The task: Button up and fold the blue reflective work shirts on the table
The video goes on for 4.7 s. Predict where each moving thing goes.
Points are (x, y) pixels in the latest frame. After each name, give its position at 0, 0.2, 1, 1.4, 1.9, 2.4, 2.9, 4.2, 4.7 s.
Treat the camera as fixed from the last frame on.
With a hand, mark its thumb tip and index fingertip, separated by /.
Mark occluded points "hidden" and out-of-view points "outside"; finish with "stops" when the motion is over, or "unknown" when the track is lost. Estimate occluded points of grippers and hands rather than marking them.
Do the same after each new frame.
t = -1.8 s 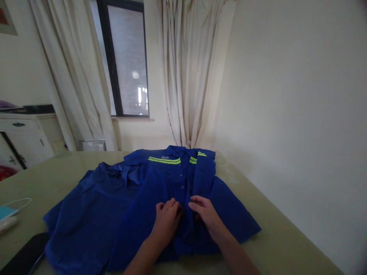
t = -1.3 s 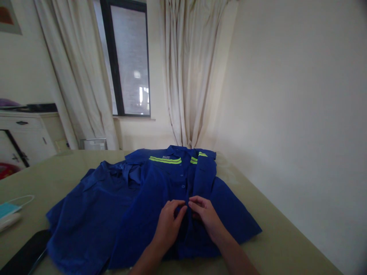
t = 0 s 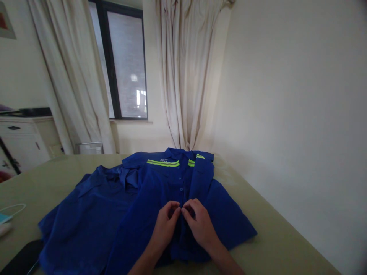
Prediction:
left hand: (181, 206)/(182, 206) (180, 207)/(185, 208) (179, 211)/(185, 214) (178, 213)/(184, 216) (178, 211)/(183, 214) (179, 212)/(185, 215) (178, 213)/(182, 212) (179, 209)/(182, 212) (179, 213)/(183, 210)
right hand: (184, 208)/(183, 210) (184, 208)/(189, 213) (190, 210)/(185, 208) (188, 214)/(184, 212) (187, 211)/(187, 211) (188, 214)/(184, 213) (185, 208)/(184, 214) (185, 213)/(182, 214) (184, 208)/(184, 211)

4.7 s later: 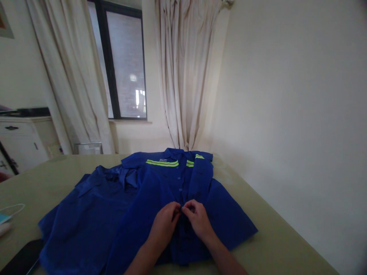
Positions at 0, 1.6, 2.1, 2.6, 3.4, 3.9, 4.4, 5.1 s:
blue work shirt with yellow reflective stripes: (180, 198) (179, 224) (180, 216) (179, 217) (180, 212) stops
left hand: (178, 212)/(182, 209) (168, 222)/(171, 225) (178, 221)/(180, 220) (178, 222)/(179, 223) (179, 212)/(182, 214) (179, 213)/(187, 208) (177, 213)/(183, 214) (179, 214)/(183, 212)
right hand: (183, 207)/(183, 210) (196, 207)/(190, 204) (185, 214)/(192, 214) (189, 210)/(190, 215) (185, 214)/(184, 210) (186, 209)/(184, 211) (184, 213)/(182, 210) (187, 211)/(185, 213)

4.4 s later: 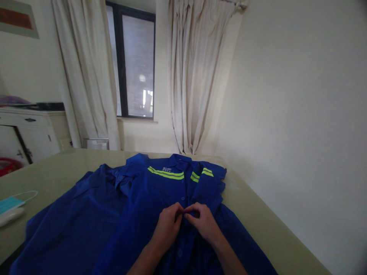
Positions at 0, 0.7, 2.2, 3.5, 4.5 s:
left hand: (179, 214)/(184, 215) (180, 214)/(185, 213) (184, 211)/(184, 213) (182, 209)/(186, 211) (184, 210)/(184, 206)

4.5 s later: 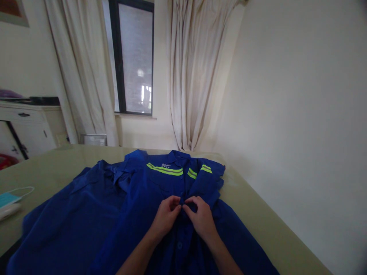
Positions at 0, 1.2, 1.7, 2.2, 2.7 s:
left hand: (183, 206)/(183, 202) (183, 201)/(180, 196) (183, 208)/(185, 207) stops

